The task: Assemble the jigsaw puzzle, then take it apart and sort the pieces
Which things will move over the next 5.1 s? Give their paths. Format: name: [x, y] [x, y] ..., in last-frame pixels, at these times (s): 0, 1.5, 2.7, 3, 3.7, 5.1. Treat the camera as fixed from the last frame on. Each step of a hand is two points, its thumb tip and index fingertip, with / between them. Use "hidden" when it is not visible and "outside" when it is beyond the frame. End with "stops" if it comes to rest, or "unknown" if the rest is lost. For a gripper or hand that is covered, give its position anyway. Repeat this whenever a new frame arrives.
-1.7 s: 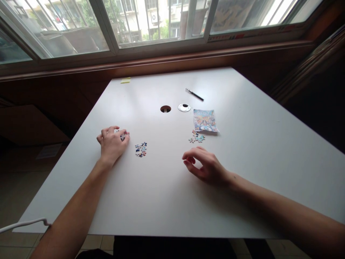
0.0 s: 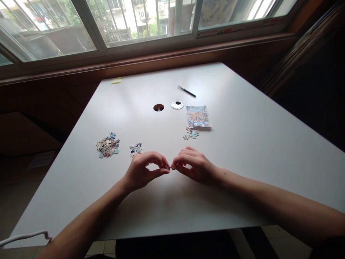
small multicolored puzzle piece: [171, 168] [154, 150] hidden hidden hidden hidden
blue puzzle piece with dark tabs: [112, 135] [112, 135] hidden hidden [161, 157] [132, 139]
left hand: [168, 173]/[162, 169] [150, 151]/[154, 150] [113, 135]/[112, 132] [115, 137]/[112, 137] [157, 160]/[158, 153] [130, 139]/[133, 137]

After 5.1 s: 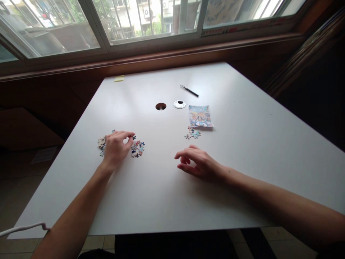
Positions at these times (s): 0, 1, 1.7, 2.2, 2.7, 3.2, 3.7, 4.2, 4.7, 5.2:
dark patterned puzzle piece: hidden hidden hidden hidden hidden [144, 141] [158, 154] [132, 138] hidden hidden
left hand: [132, 137]/[135, 135] [115, 132]/[115, 129] [113, 134]/[113, 132] [111, 135]/[112, 132] [110, 136]/[112, 135] [144, 143]/[140, 142] [154, 155]/[154, 153] [132, 138]/[130, 138] [123, 135]/[124, 134] [121, 142]/[118, 143]

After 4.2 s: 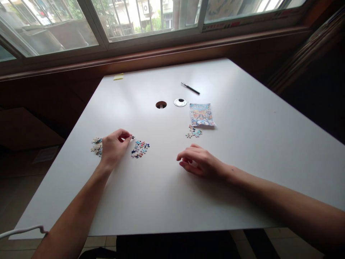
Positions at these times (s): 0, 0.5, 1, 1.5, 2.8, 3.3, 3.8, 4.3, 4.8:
dark gray puzzle piece: [120, 142] [120, 142] [120, 142] [130, 137] [172, 168] [180, 148] [191, 143] hidden hidden
left hand: [132, 137]/[131, 137] [123, 134]/[124, 133] [121, 142]/[118, 143] [131, 139]/[131, 136] [171, 173]/[170, 168] [170, 173]/[163, 159] [171, 174]/[162, 164] [171, 174]/[164, 173] [122, 138]/[124, 138]
right hand: [183, 163]/[180, 163] [183, 162]/[180, 162] [183, 163]/[179, 163] [183, 163]/[179, 163] [178, 168]/[178, 169] [187, 149]/[187, 152] [197, 141]/[198, 145] [189, 142]/[186, 134] [190, 143]/[185, 134]

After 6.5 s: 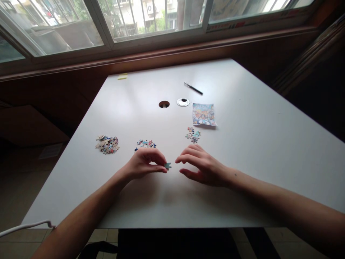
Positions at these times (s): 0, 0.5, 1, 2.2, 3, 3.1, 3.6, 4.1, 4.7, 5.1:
light blue puzzle piece: [168, 166] [177, 176] [180, 165] [188, 141] [186, 141] [186, 141] hidden hidden hidden hidden
left hand: [166, 173]/[165, 165] [177, 183]/[176, 179] [174, 176]/[176, 172] [169, 170]/[172, 171] [169, 170]/[172, 171] [169, 170]/[172, 172] [164, 165]/[167, 166] [113, 131]/[115, 128] [104, 137]/[104, 137] [113, 127]/[113, 126]
right hand: [182, 171]/[177, 165] [180, 177]/[180, 173] [183, 167]/[184, 164] [192, 141]/[189, 142] [198, 142]/[187, 141] [198, 142]/[187, 141] [192, 143]/[188, 142] stops

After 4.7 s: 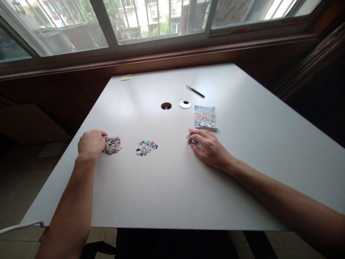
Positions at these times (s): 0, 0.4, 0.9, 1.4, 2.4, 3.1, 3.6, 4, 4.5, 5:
dark navy puzzle piece: hidden hidden hidden [177, 165] [181, 157] stops
brown patterned puzzle piece: hidden hidden hidden hidden [146, 134] [149, 137] [139, 136] [140, 137] [141, 138] [143, 140]
left hand: [106, 137]/[107, 136] [116, 127]/[116, 125] [174, 164]/[173, 161] [177, 170]/[177, 165] [148, 136]/[148, 133] [147, 138]/[148, 137] [138, 135]/[138, 135] [143, 139]/[143, 139] [154, 152]/[154, 153] [167, 170]/[180, 165]
right hand: [194, 145]/[189, 143] [194, 144]/[189, 142] [183, 166]/[182, 164] [182, 165]/[182, 168] [186, 156]/[186, 159] [187, 157]/[187, 159] [187, 157]/[187, 160] [186, 156]/[187, 160] [186, 157]/[187, 160] [185, 159]/[184, 162]

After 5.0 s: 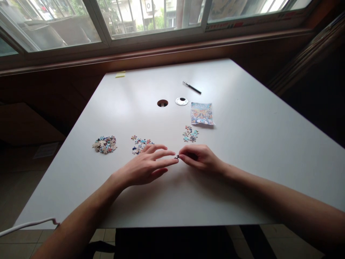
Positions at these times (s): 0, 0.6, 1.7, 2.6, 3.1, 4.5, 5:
dark navy puzzle piece: [177, 157] [138, 127] hidden hidden hidden hidden hidden
gray-green puzzle piece: hidden hidden hidden hidden [139, 140] [170, 171] [188, 143]
left hand: [164, 168]/[177, 163] [136, 132]/[137, 128] [114, 129]/[116, 128] [114, 138]/[113, 139] [141, 144]/[143, 134] [171, 181]/[173, 171] [170, 176]/[173, 168]
right hand: [182, 157]/[181, 160] [183, 157]/[180, 155] [183, 157]/[180, 155] [183, 157]/[180, 155] [183, 157]/[180, 155] [181, 181]/[171, 179] [190, 143]/[186, 142]

